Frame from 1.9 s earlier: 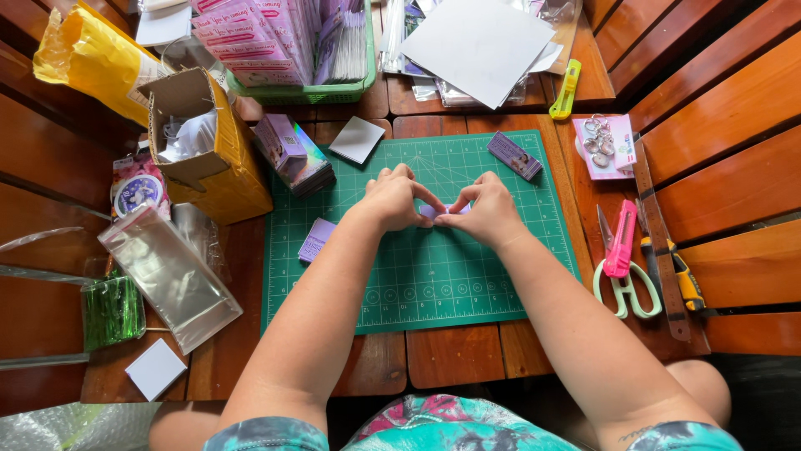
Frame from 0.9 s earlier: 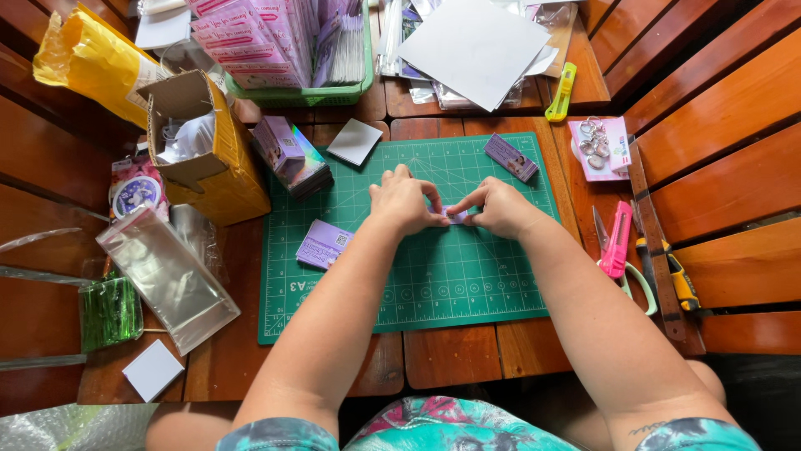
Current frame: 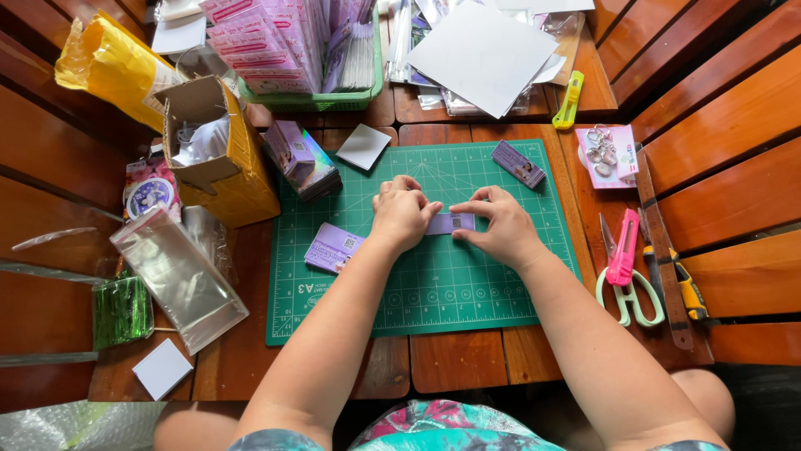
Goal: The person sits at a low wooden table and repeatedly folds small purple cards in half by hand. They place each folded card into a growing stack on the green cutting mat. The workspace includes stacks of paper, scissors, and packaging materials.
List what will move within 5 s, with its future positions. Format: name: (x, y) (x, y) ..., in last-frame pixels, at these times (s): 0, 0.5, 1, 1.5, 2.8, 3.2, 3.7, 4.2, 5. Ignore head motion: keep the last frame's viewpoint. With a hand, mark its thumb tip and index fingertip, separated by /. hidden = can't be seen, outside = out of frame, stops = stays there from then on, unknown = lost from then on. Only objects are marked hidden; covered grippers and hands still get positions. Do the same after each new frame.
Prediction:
small purple card: (449, 223) (444, 207) (524, 149) (512, 157) (520, 162) stops
small purple card: (334, 248) (334, 248) (334, 248) (336, 245) (448, 197) (450, 205) stops
left hand: (439, 207)/(427, 214) (441, 190)/(434, 210) (340, 248)/(302, 227) (327, 240)/(319, 238) (449, 205)/(444, 201) (447, 207)/(439, 189) (448, 207)/(441, 192) (444, 207)/(440, 197) (429, 214)/(438, 199)
right hand: (455, 235)/(454, 211) (452, 213)/(449, 211) (533, 144)/(534, 142) (510, 158)/(516, 149) (465, 209)/(461, 199) (456, 207)/(459, 189) (456, 205)/(459, 192) (459, 210)/(459, 196) (463, 208)/(466, 196)

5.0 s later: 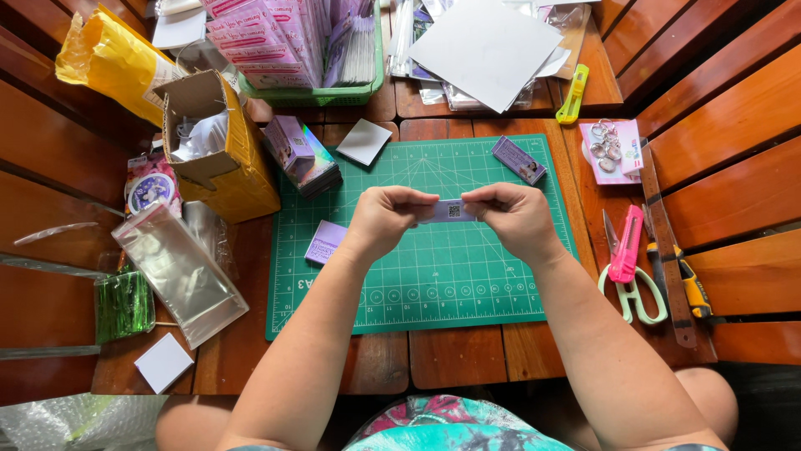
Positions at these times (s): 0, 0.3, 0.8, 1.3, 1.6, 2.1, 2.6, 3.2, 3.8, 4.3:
left hand: (427, 214)/(436, 199) (444, 216)/(445, 202) (443, 220)/(441, 213) (451, 224)/(450, 214) (450, 229)/(452, 214) (446, 229)/(452, 211) (445, 229)/(452, 213) (446, 233)/(451, 215) (438, 218)/(431, 213) (440, 200)/(433, 216)
right hand: (461, 207)/(463, 196) (465, 208)/(466, 199) (467, 215)/(466, 210) (461, 220)/(461, 215) (459, 225)/(460, 215) (453, 228)/(460, 216) (475, 228)/(462, 217) (477, 231)/(463, 219) (466, 236)/(463, 212) (465, 215)/(462, 212)

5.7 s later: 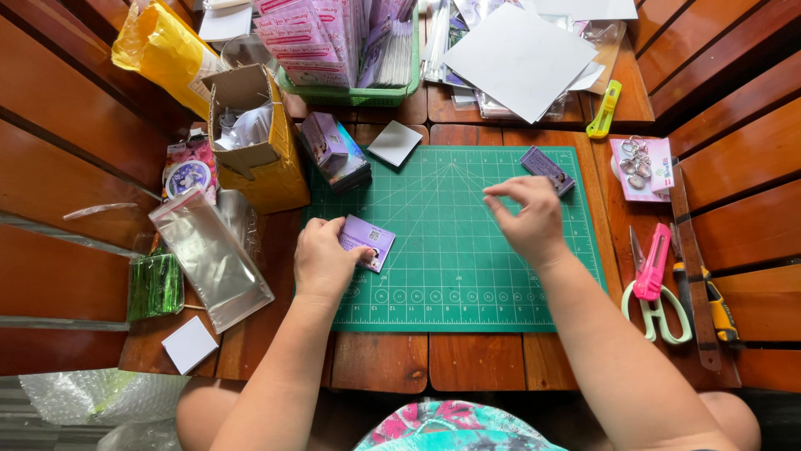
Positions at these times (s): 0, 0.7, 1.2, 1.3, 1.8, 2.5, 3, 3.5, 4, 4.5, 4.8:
small purple card: (367, 241) (439, 210) (471, 207) (472, 208) (473, 206) (476, 212) (479, 210) (478, 208) (486, 210) (480, 222) (482, 224)
left hand: (368, 252)/(342, 222) (420, 196)/(419, 200) (469, 218)/(467, 203) (471, 223)/(468, 204) (471, 212)/(465, 186) (466, 206)/(468, 197) (465, 204)/(468, 195) (467, 202)/(462, 193) (463, 209)/(470, 196) (468, 219)/(467, 214) (474, 223)/(477, 222)
right hand: (487, 198)/(487, 193) (453, 216)/(447, 214) (485, 215)/(480, 201) (481, 227)/(482, 205) (480, 216)/(490, 186) (481, 212)/(485, 197) (487, 209)/(491, 196) (488, 209)/(491, 193) (502, 211)/(502, 198) (497, 220)/(492, 212) (499, 218)/(489, 214)

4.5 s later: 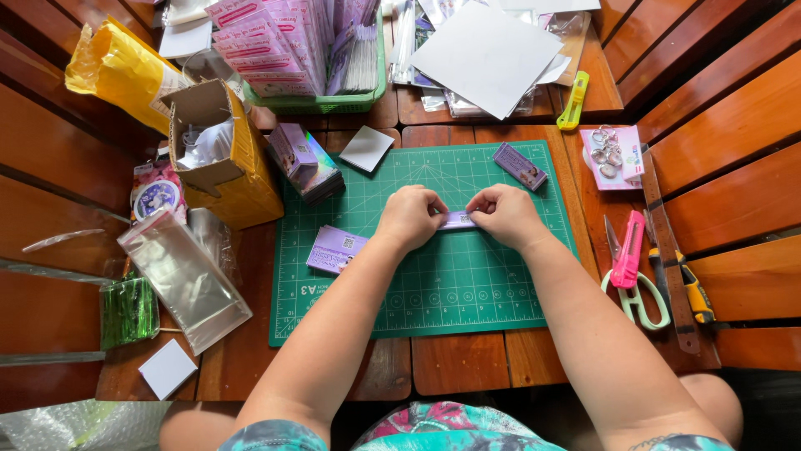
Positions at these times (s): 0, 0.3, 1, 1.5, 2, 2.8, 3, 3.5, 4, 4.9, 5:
small purple card: (456, 220) (457, 222) (457, 220) (458, 222) (466, 221) (457, 217) (466, 208) (533, 145) (518, 163) stops
small purple card: (337, 249) (337, 249) (337, 249) (337, 249) (337, 249) (337, 249) (337, 249) (337, 249) (336, 252) (440, 201) (447, 198)
left hand: (445, 218)/(444, 213) (451, 221)/(454, 220) (451, 231)/(456, 215) (451, 231)/(456, 216) (465, 227)/(452, 219) (446, 213)/(433, 214) (454, 206)/(444, 215) (370, 233)/(338, 216) (346, 257)/(315, 233) (437, 195)/(433, 189) (451, 205)/(442, 189)
right hand: (473, 217)/(468, 209) (475, 215)/(465, 212) (455, 227)/(464, 216) (481, 229)/(468, 216) (479, 227)/(467, 216) (480, 220)/(470, 208) (472, 222)/(474, 206) (547, 146)/(549, 142) (528, 166)/(530, 155) (456, 203)/(452, 194) (461, 204)/(456, 190)

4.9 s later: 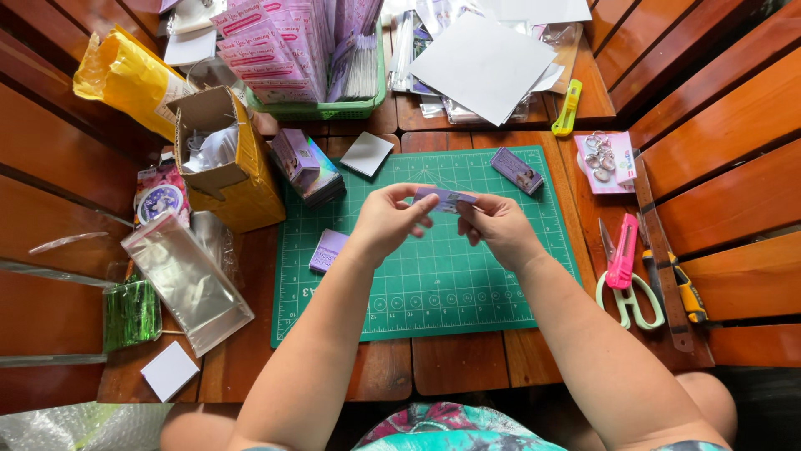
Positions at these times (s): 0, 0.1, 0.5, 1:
left hand: (438, 199)/(434, 193) (452, 208)/(443, 193) (453, 212)/(449, 200) (450, 202)/(445, 186)
right hand: (457, 207)/(453, 198) (462, 208)/(456, 195) (463, 215)/(460, 201) (463, 206)/(466, 184)

